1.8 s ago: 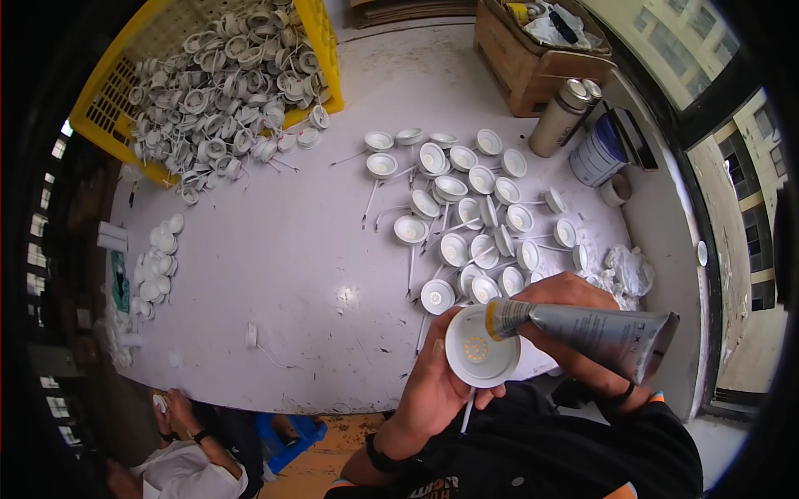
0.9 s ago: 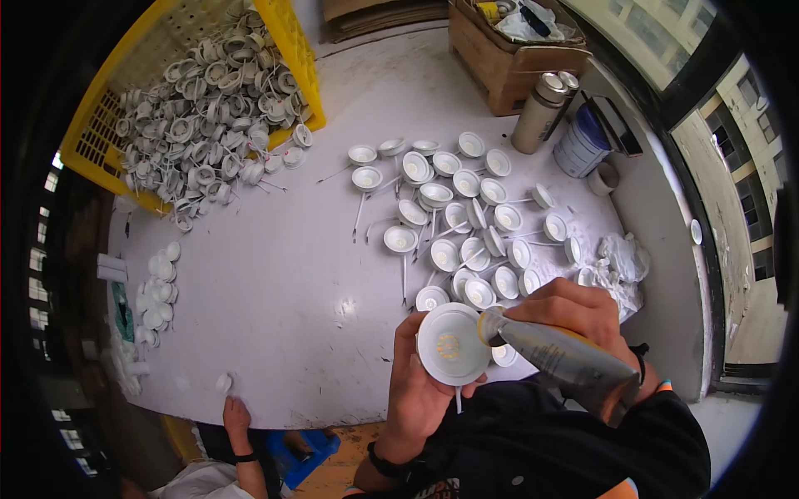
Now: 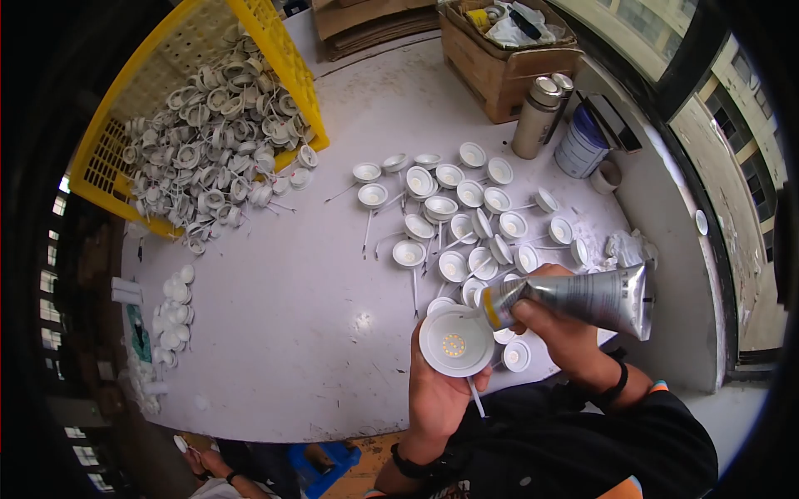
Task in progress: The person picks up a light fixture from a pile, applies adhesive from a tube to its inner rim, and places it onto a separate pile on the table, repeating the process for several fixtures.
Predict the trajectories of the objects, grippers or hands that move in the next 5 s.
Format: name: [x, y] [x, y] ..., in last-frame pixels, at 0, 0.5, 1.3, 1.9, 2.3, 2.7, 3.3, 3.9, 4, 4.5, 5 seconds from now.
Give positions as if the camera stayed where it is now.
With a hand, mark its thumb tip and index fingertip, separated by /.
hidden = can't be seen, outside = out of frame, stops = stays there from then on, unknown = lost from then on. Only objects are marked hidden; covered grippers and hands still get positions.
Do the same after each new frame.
silver adhesive tube with yellow band: [569, 298] [556, 316] [590, 311] [577, 276] [560, 256] [578, 270] [578, 332] [567, 336] [567, 339] [561, 352] [567, 359]
white round light fixture with wire: [456, 341] [458, 342] [456, 338] [309, 342] [198, 438] stops
white round light fixture with wire: [408, 253] [408, 253] [408, 253] [408, 253] [408, 248] [386, 274] [461, 348] [462, 352] [461, 351] [452, 346] [464, 340]
left hand: [416, 350]/[441, 321] [415, 358]/[435, 322] [414, 343]/[448, 320] [298, 344]/[296, 349] [397, 258]/[392, 269] [385, 280]/[394, 278] [426, 348]/[459, 323] [435, 355]/[467, 323] [436, 352]/[468, 321] [426, 352]/[454, 323] [423, 350]/[445, 321]
right hand: [507, 317]/[511, 305] [504, 319]/[507, 302] [541, 323]/[542, 297] [539, 285]/[538, 270] [523, 265]/[523, 252] [535, 281]/[536, 264] [518, 335]/[517, 322] [510, 339]/[508, 321] [510, 340]/[505, 319] [523, 345]/[511, 308] [535, 368]/[519, 340]

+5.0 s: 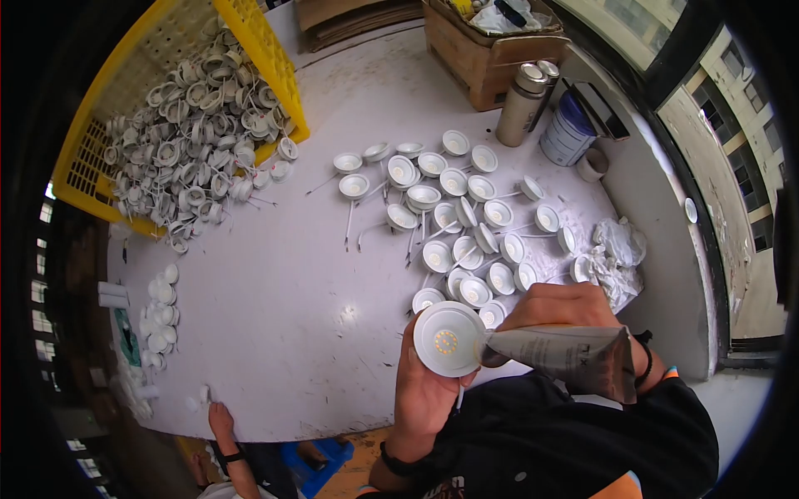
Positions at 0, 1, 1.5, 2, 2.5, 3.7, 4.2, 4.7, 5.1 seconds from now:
silver adhesive tube with yellow band: [559, 353] [535, 311] [557, 271] [554, 269] [552, 270] [544, 329] [543, 342] [551, 359] [549, 350]
white round light fixture with wire: [449, 338] [451, 342] [376, 333] [289, 354] [181, 450] stops
white round light fixture with wire: [428, 303] [428, 303] [428, 303] [428, 303] [425, 307] [459, 350] [459, 352] [442, 352] [449, 342]
left hand: [408, 346]/[430, 314] [404, 339]/[446, 316] [337, 341]/[369, 323] [295, 346]/[281, 348] [417, 312]/[409, 318] [415, 352]/[451, 324] [415, 354]/[451, 326] [403, 363]/[428, 321] [413, 353]/[433, 318]
right hand: [526, 363]/[508, 334] [480, 323]/[476, 308] [532, 281]/[508, 277] [523, 284]/[505, 273] [528, 286]/[511, 281] [481, 343]/[476, 323] [487, 342]/[479, 316] [511, 356]/[496, 326] [498, 362]/[491, 350]

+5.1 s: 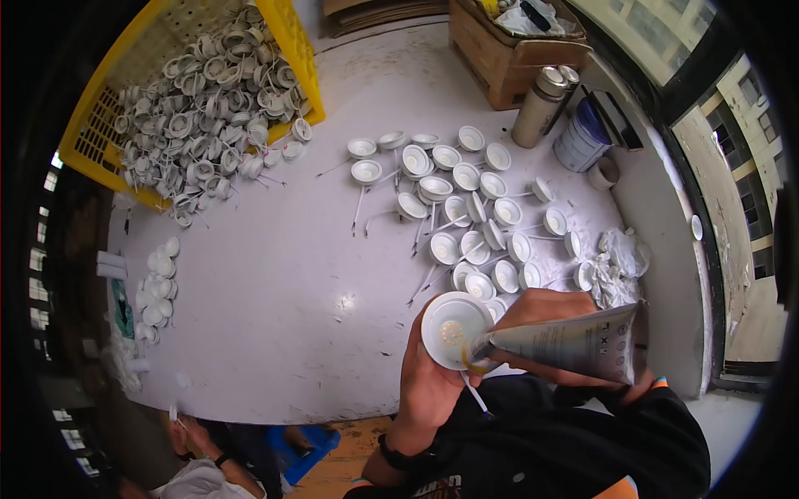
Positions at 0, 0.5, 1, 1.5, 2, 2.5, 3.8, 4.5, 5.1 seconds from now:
silver adhesive tube with yellow band: [559, 343] [558, 312] [559, 329] [481, 376] [380, 393] [380, 382] [371, 382] [342, 406] [362, 393]
white round light fixture with wire: [457, 331] [475, 330] [404, 425] [288, 429] [241, 441] [240, 430] [263, 447] [261, 435] [267, 437]
left hand: [419, 339]/[441, 306] [421, 333]/[455, 306] [379, 365]/[415, 341] [300, 375]/[343, 369] [280, 387]/[334, 393] [283, 386]/[334, 379] [303, 388]/[358, 398] [304, 378]/[355, 384] [310, 379]/[359, 392]
right hand: [508, 352]/[502, 339] [503, 320]/[504, 314] [523, 343]/[505, 348] [434, 389]/[432, 372] [331, 397]/[339, 382] [332, 388]/[338, 372] [335, 385]/[323, 355] [323, 400]/[302, 366] [337, 388]/[322, 356]

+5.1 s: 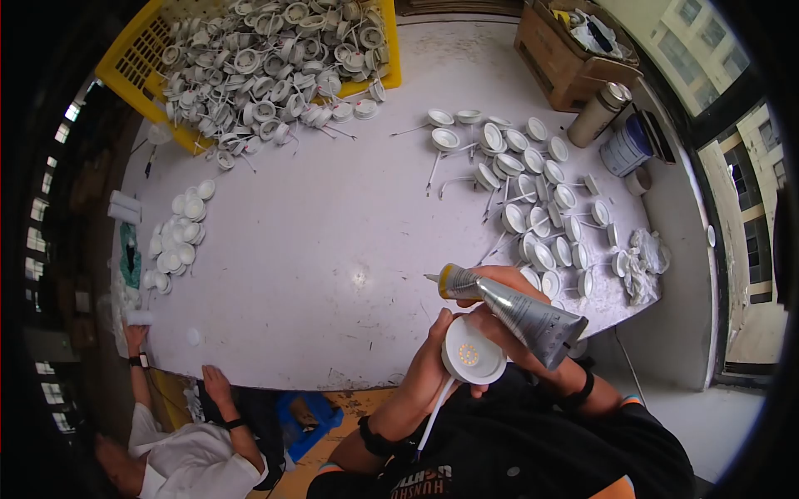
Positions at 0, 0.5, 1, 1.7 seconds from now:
silver adhesive tube with yellow band: [517, 312] [512, 321] [500, 327] [498, 331]
right hand: [481, 314]/[479, 275] [480, 320]/[473, 285] [473, 332]/[471, 287] [468, 354]/[472, 288]

